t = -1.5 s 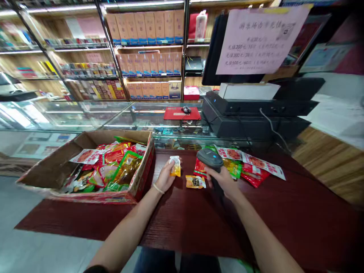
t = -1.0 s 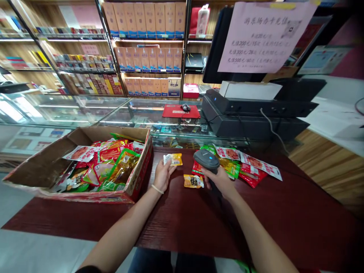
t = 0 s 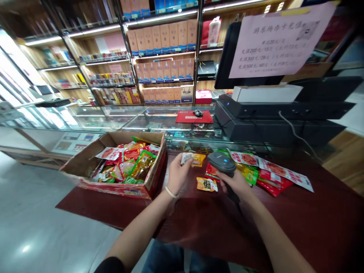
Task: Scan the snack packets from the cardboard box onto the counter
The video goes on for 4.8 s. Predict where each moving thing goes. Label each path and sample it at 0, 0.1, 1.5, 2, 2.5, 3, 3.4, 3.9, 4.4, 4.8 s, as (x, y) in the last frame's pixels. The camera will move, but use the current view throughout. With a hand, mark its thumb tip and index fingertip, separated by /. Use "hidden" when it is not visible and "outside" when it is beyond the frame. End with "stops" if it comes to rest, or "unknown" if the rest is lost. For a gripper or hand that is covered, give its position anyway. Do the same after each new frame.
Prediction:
gray handheld barcode scanner: (223, 165) (223, 164) (234, 161) (233, 162) (228, 163) (228, 162) (216, 168) (210, 175) (225, 164) (229, 162)
small yellow snack packet: (193, 159) (190, 152) (140, 148) (140, 148) (140, 148) (140, 148) (140, 148) (140, 148) (140, 148) hidden
small yellow snack packet: (207, 184) (207, 184) (208, 185) (193, 162) (190, 165) (192, 164) (186, 159) (185, 160) (191, 158) hidden
left hand: (193, 160)/(192, 157) (186, 157)/(188, 152) (209, 186)/(206, 180) (195, 160)/(194, 159) (192, 159)/(197, 157) (193, 159)/(192, 159) (186, 157)/(184, 157) (184, 158)/(182, 156) (192, 157)/(187, 155) (151, 148)/(153, 140)
right hand: (214, 171)/(221, 178) (215, 171)/(221, 179) (227, 165)/(231, 169) (225, 165)/(230, 171) (222, 166)/(227, 173) (221, 165)/(227, 173) (212, 175)/(214, 167) (207, 184)/(207, 177) (219, 167)/(224, 173) (222, 167)/(225, 176)

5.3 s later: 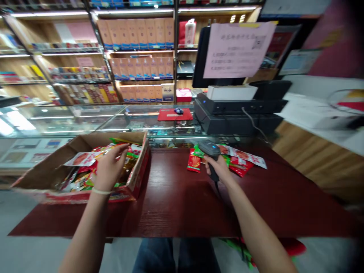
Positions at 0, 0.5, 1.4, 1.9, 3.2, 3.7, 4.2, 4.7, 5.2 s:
gray handheld barcode scanner: (209, 152) (268, 161) (308, 173) (270, 159) (208, 155) (215, 152) (206, 155) (201, 156) (228, 153)
white and red snack pouch: (249, 157) (249, 157) (251, 167) (202, 145) (172, 150) (179, 139) (110, 149) (111, 161) (111, 161)
left hand: (127, 152)/(129, 146) (213, 154)/(217, 150) (242, 163)/(244, 163) (203, 150)/(203, 147) (177, 152)/(172, 150) (179, 145)/(175, 140) (113, 152)/(115, 144) (142, 158)/(145, 148) (202, 161)/(202, 153)
right hand: (205, 156)/(207, 160) (259, 165)/(261, 169) (296, 176)/(298, 185) (259, 164)/(263, 175) (204, 160)/(205, 161) (209, 156)/(211, 158) (200, 160)/(203, 165) (195, 162)/(198, 166) (223, 158)/(224, 165)

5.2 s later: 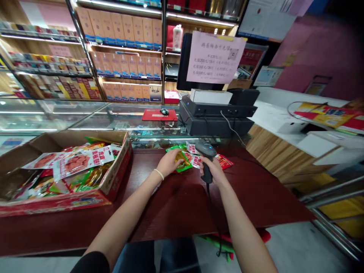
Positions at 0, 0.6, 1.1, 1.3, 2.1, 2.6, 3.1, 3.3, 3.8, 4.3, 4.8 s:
gray handheld barcode scanner: (205, 152) (207, 154) (208, 156) (207, 156) (206, 157) (206, 156) (198, 160) (198, 161) (201, 159) (190, 156) (172, 156)
green-edged snack pouch: (180, 159) (180, 159) (182, 158) (182, 158) (166, 152) (169, 153) (170, 161) (171, 159) (173, 156) (146, 129) (65, 171)
left hand: (183, 161)/(183, 152) (186, 172)/(186, 162) (177, 167)/(182, 162) (178, 169)/(183, 157) (155, 148)/(156, 147) (168, 151)/(167, 150) (169, 162)/(170, 157) (168, 160)/(171, 156) (170, 158)/(172, 154) (129, 140)/(135, 131) (87, 158)/(91, 148)
right hand: (200, 157)/(202, 163) (201, 158)/(202, 164) (202, 159)/(203, 166) (201, 158)/(203, 168) (200, 159)/(202, 167) (199, 159)/(202, 166) (193, 167)/(196, 167) (193, 168)/(196, 169) (195, 164)/(199, 170) (181, 162)/(184, 165) (162, 163)/(167, 165)

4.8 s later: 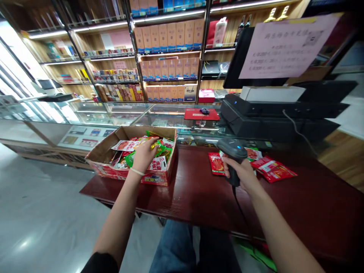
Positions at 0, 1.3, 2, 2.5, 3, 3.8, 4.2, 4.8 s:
gray handheld barcode scanner: (233, 152) (261, 154) (260, 154) (259, 154) (250, 156) (243, 158) (251, 154) (225, 153)
green-edged snack pouch: (140, 153) (146, 157) stops
red snack packet: (217, 164) (225, 172) (210, 155) (210, 154) (212, 154) (212, 155) (219, 147) (154, 153)
left hand: (157, 146)/(159, 139) (224, 171)/(221, 164) (208, 146)/(216, 153) (211, 150)/(210, 147) (213, 156)/(211, 155) (211, 154)/(211, 154) (214, 147)/(215, 145) (148, 147)/(149, 142)
right hand: (222, 158)/(224, 161) (253, 156)/(253, 159) (251, 156)/(252, 160) (251, 157)/(253, 162) (243, 160)/(246, 159) (239, 163)/(243, 166) (242, 157)/(244, 164) (217, 159)/(221, 166)

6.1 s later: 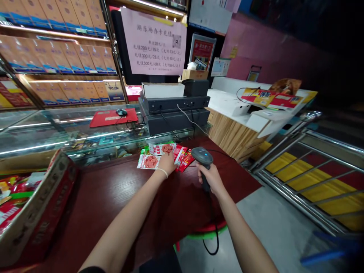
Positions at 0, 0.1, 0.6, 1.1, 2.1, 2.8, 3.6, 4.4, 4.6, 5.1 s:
gray handheld barcode scanner: (202, 159) (200, 158) (172, 156) (146, 161) (138, 176) (139, 165) (121, 173) (206, 164) (206, 164) (190, 164)
red snack packet: (180, 155) (180, 160) (140, 162) (116, 163) (115, 162) (101, 158) hidden outside stops
orange and red snack packet: hidden hidden (176, 159) (176, 159) (176, 159) (176, 159) (176, 159) (176, 159) (177, 159) (155, 167)
left hand: (177, 165)/(173, 155) (176, 170)/(172, 161) (136, 170)/(134, 169) (114, 169)/(110, 171) (109, 169)/(107, 170) (92, 169)/(83, 171) outside (171, 169)/(179, 159) (176, 169)/(180, 162) (148, 167)/(146, 169)
right hand: (196, 163)/(198, 166) (194, 163)/(196, 167) (166, 162)/(170, 170) (139, 169)/(146, 172) (137, 187)/(139, 182) (130, 174)/(141, 178) (110, 185)/(122, 187) (199, 170)/(202, 172) (199, 170)/(201, 171) (183, 172)/(189, 180)

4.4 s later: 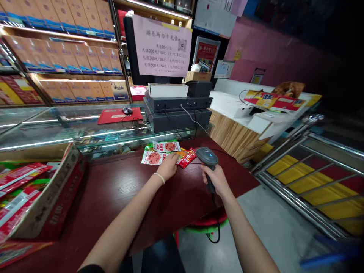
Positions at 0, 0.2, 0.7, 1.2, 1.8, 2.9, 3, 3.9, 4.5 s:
gray handheld barcode scanner: (207, 160) (207, 160) (192, 159) (147, 154) (149, 162) (137, 156) (136, 156) (189, 142) (189, 143)
orange and red snack packet: (181, 155) (180, 156) (158, 162) (123, 159) (121, 157) outside outside hidden hidden
white and red snack pouch: (167, 146) (167, 146) (167, 146) (167, 146) (167, 146) (167, 146) (167, 146) (168, 145) (157, 145)
left hand: (174, 165)/(182, 156) (179, 165)/(182, 159) (152, 161)/(150, 164) (115, 160)/(117, 160) (113, 161)/(114, 161) outside outside (166, 151)/(168, 147) (156, 150)/(155, 147)
right hand: (201, 165)/(203, 167) (201, 165)/(202, 167) (186, 166)/(191, 174) (141, 161)/(148, 164) (145, 171)/(148, 163) (129, 167)/(137, 173) (128, 166)/(136, 172) (183, 146)/(185, 150) (183, 147)/(184, 151)

